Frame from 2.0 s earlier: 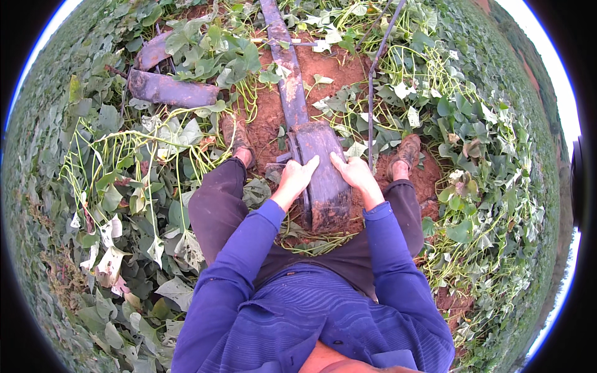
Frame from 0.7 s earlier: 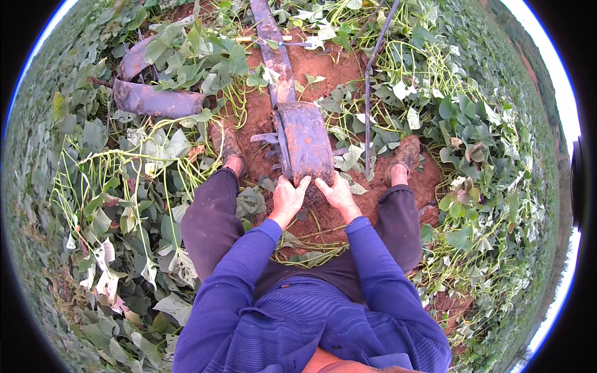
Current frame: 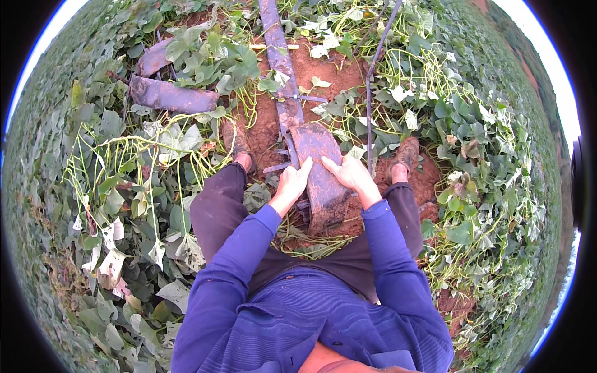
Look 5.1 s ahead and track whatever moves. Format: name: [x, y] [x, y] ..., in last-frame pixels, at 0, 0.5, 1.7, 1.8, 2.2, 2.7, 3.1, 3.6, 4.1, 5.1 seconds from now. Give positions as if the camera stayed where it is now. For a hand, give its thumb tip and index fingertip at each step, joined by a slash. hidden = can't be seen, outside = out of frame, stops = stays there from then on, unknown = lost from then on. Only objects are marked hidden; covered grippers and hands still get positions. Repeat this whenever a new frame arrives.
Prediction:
muddy roll of black irrigation hose: [320, 174] [304, 160] [321, 178] [321, 173] [312, 161] [308, 151] [307, 140] [307, 135] [323, 164] [317, 141]
left hand: [310, 159]/[303, 170] [317, 188]/[291, 171] [322, 184]/[299, 181] [316, 171]/[303, 175] [304, 138]/[302, 150] [305, 176]/[282, 167] [311, 175]/[285, 165] [303, 152]/[284, 157] [324, 180]/[309, 184] [324, 179]/[309, 170]
right hand: [322, 161]/[336, 162] [326, 135]/[333, 136] [337, 172]/[343, 183] [335, 160]/[338, 176] [329, 193]/[350, 177] [317, 172]/[331, 167] [315, 138]/[331, 141] [316, 165]/[326, 152] [337, 179]/[344, 173] [344, 145]/[355, 139]

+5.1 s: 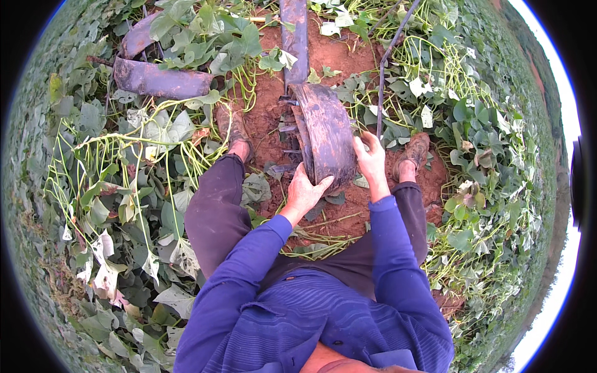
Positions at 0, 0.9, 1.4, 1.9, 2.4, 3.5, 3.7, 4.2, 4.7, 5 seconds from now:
muddy roll of black irrigation hose: [323, 133] [325, 174] [320, 144] [319, 147] [319, 168] [322, 152] [327, 169] [314, 158] [321, 155] [321, 145]
left hand: [329, 177]/[312, 164] [315, 143]/[310, 159] [324, 173]/[295, 158] [324, 178]/[295, 173] [321, 157]/[315, 165] [326, 192]/[301, 177] [329, 191]/[309, 181] [308, 132]/[303, 141] [326, 211]/[296, 170] [327, 194]/[301, 166]
right hand: [353, 140]/[364, 132] [335, 156]/[347, 153] [357, 146]/[365, 140] [339, 176]/[338, 166] [342, 155]/[337, 163] [339, 171]/[340, 169] [340, 176]/[349, 165] [322, 163]/[342, 138] [341, 187]/[351, 154] [333, 175]/[343, 151]

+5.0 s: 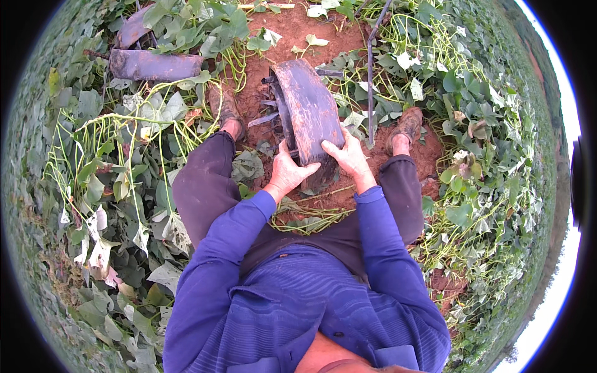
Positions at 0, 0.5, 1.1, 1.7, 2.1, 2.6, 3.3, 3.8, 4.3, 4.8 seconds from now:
muddy roll of black irrigation hose: [306, 112] [300, 122] [298, 101] [287, 112] [290, 112] [292, 108] stops
long narrow black plastic strip: [371, 39] [371, 39] [371, 39] [371, 39] [371, 39] [371, 39] [352, 33] outside [440, 41] [465, 82]
left hand: [317, 164]/[290, 138] [295, 103]/[281, 103] [307, 160]/[280, 132] [291, 128]/[281, 120] [299, 157]/[261, 130] [296, 170]/[273, 144] [277, 190]/[281, 184] [331, 141]/[320, 130] [343, 172]/[342, 169] [328, 213]/[323, 182]
right hand: [322, 143]/[332, 122] [313, 157]/[331, 130] [309, 122]/[316, 116] [295, 124]/[310, 104] [304, 134]/[320, 120] [340, 128]/[342, 128] [354, 134]/[362, 137] [351, 142]/[348, 146] [361, 169]/[344, 145] [432, 128]/[416, 120]

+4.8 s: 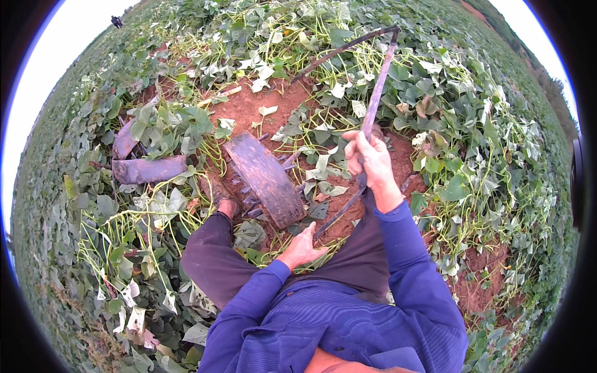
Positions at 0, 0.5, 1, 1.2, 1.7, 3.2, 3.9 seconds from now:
long narrow black plastic strip: [382, 79] [354, 124] [337, 164] [339, 170] [324, 138] [222, 165] [252, 135]
left hand: [325, 246]/[313, 223] [321, 189]/[303, 160] [298, 191]/[292, 185] [301, 199]/[292, 191] [297, 194]/[291, 194] [152, 154]/[203, 165] [125, 186]/[140, 199]
right hand: [359, 134]/[345, 136] [294, 214]/[289, 208] [332, 201]/[343, 175] [352, 167]/[374, 138] [337, 99]/[335, 111] [280, 178]/[276, 164] [339, 91]/[334, 87]

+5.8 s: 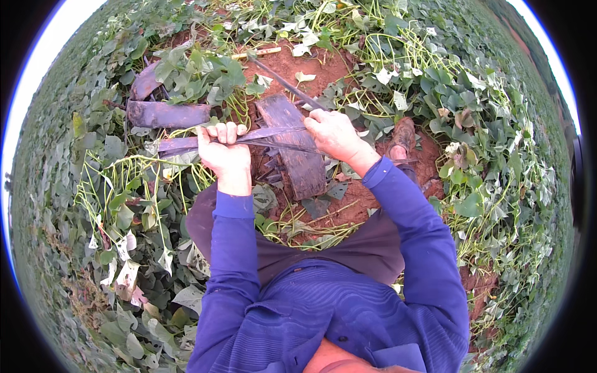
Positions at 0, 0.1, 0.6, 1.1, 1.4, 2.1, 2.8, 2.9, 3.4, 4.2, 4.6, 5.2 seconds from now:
long narrow black plastic strip: [275, 136] [285, 146] [304, 139] [342, 162] [342, 184] [372, 118] [421, 134] [418, 135] [390, 145] [367, 163] [372, 157] [335, 138]
left hand: [197, 127]/[211, 135] [191, 128]/[205, 139] [184, 134]/[197, 150] [308, 165]/[311, 165] [333, 185]/[330, 183] [266, 164]/[264, 163] [280, 159]/[281, 157] [281, 159]/[283, 157] [271, 163]/[281, 167] [251, 158]/[259, 161] [245, 163]/[252, 165] [227, 172]/[233, 175]
right hand: [314, 131]/[311, 128] [306, 153]/[303, 143] [324, 137]/[323, 130] [386, 164]/[379, 131] [334, 194]/[326, 176] [384, 128]/[383, 129] [355, 136]/[354, 134] [351, 139]/[349, 138] [330, 144]/[330, 143] [307, 151]/[302, 151] [321, 150]/[318, 149] [360, 134]/[361, 137]

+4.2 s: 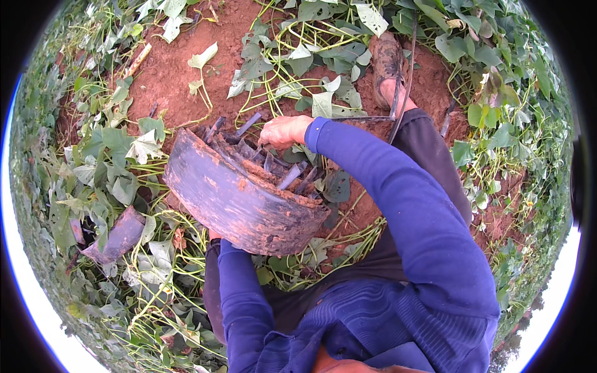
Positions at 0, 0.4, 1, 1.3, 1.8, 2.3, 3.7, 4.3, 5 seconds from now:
muddy roll of black irrigation hose: [247, 191] [247, 191] [247, 191] [247, 191] [253, 207] [260, 236] [243, 248] [241, 233] [248, 233]
long narrow black plastic strip: [359, 118] [361, 105] [304, 121] [308, 121] [292, 155] [317, 176] [333, 248] [328, 240] [332, 240]
left hand: [218, 189]/[228, 183] [216, 199]/[225, 192] [208, 238]/[216, 235] [223, 244]/[230, 247] [245, 275]/[242, 279] [280, 287]/[274, 291] [289, 239]/[281, 233] [302, 244]/[290, 239] [294, 235]/[287, 229]
right hand: [274, 146]/[268, 147] [291, 136]/[286, 134] [336, 93]/[337, 94] [339, 89]/[343, 88] [319, 115]/[319, 109] [365, 135]/[372, 128] [346, 281]/[298, 250] [304, 256]/[304, 239] [306, 263]/[308, 253]

